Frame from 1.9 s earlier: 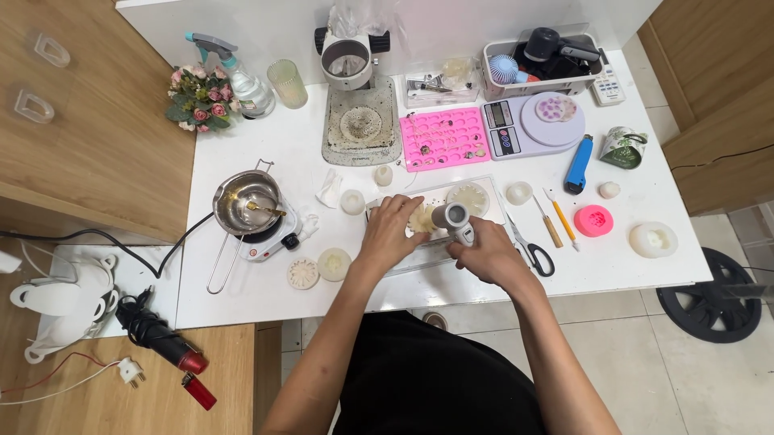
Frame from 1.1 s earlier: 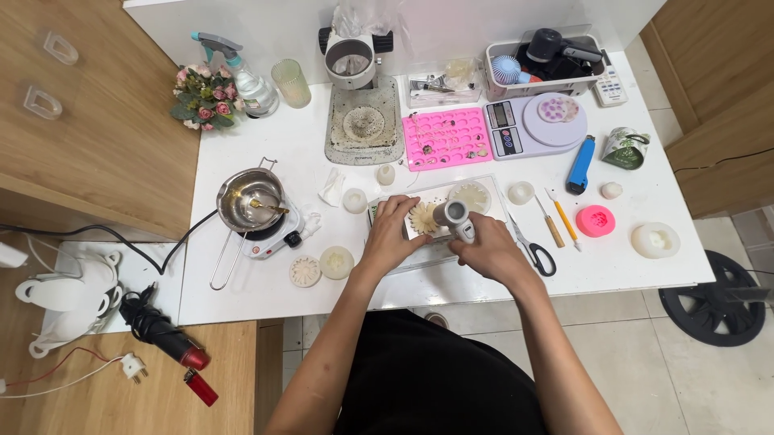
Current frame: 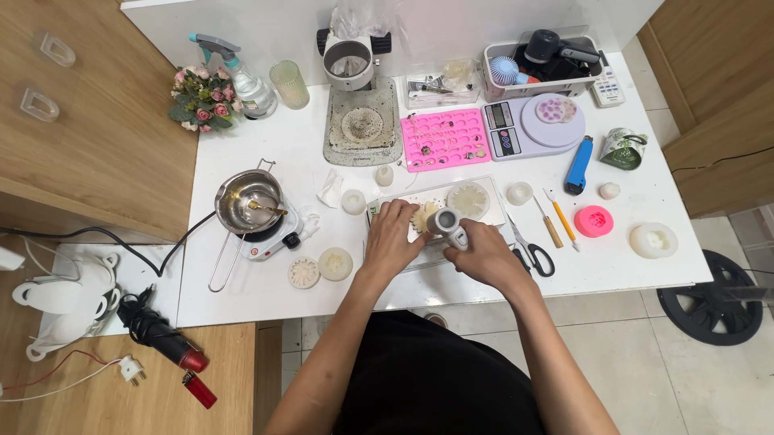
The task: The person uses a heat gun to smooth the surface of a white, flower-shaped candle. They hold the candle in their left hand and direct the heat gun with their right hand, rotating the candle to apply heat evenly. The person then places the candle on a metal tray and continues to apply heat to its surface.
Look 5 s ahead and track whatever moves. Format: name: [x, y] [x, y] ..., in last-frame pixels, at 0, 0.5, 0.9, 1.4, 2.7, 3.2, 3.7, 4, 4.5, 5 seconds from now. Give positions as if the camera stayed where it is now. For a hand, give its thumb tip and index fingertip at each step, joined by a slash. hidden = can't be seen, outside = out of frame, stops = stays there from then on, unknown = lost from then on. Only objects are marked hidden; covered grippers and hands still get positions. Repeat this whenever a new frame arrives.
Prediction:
white and grey handheld heat gun: [451, 230] [456, 221] [456, 221] [453, 223] [419, 247] [423, 251] [433, 250] [433, 249] [430, 259] [443, 259]
left hand: [430, 238]/[417, 207] [430, 233]/[422, 197] [438, 232]/[414, 195] [434, 232]/[423, 202] [402, 220]/[419, 229] [407, 223]/[416, 229] [417, 218]/[424, 231] [420, 217]/[422, 224] [416, 230]/[427, 240] [439, 240]/[436, 246]
right hand: [448, 251]/[451, 241] [450, 243]/[454, 228] [452, 243]/[454, 229] [446, 246]/[454, 235] [480, 272]/[494, 263] [697, 218]/[702, 225] [668, 202]/[700, 177] [702, 201]/[740, 189] [571, 217]/[569, 206] [440, 289]/[446, 243]

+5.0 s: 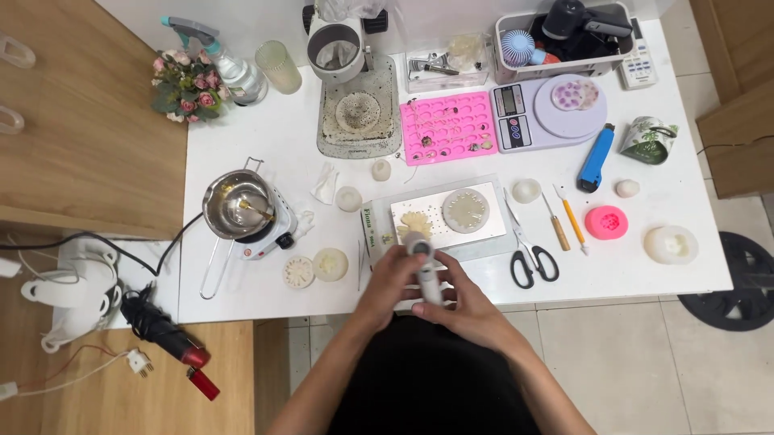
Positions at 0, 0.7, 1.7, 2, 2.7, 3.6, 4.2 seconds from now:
white and grey handheld heat gun: [426, 272] [421, 255] [422, 236] [425, 235] [421, 240] [417, 235] [426, 233]
cream flower-shaped candle: [415, 226] [401, 228] stops
left hand: [421, 255]/[422, 254] [400, 252]/[405, 207] [405, 250]/[399, 205] stops
right hand: [419, 306]/[431, 252] [412, 284]/[412, 263] [416, 268]/[421, 234] [419, 269]/[425, 237] [415, 274]/[424, 239] [415, 269]/[426, 233] [421, 268]/[433, 232]

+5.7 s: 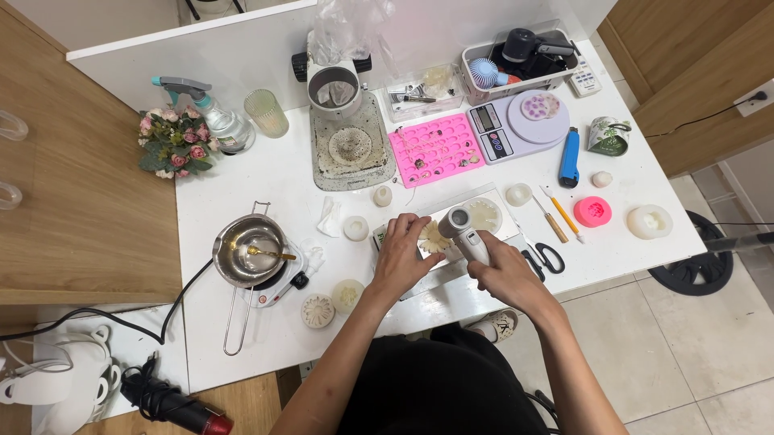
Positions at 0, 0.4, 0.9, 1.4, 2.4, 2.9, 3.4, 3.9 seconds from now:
white and grey handheld heat gun: [467, 236] [467, 235] [466, 237] [465, 236] [466, 241] [461, 238] [384, 239] [267, 172]
left hand: [443, 259]/[427, 220] [443, 259]/[427, 220] [443, 259]/[427, 220] [443, 259]/[429, 220] [456, 244]/[446, 215] [447, 245]/[439, 211] [373, 224]/[379, 217] [276, 161]/[268, 160]
right hand: [472, 267]/[472, 236] [472, 266]/[470, 237] [472, 267]/[470, 235] [472, 267]/[469, 237] [467, 270]/[463, 239] [461, 271]/[464, 235] [417, 295]/[424, 233] [541, 250]/[542, 228]

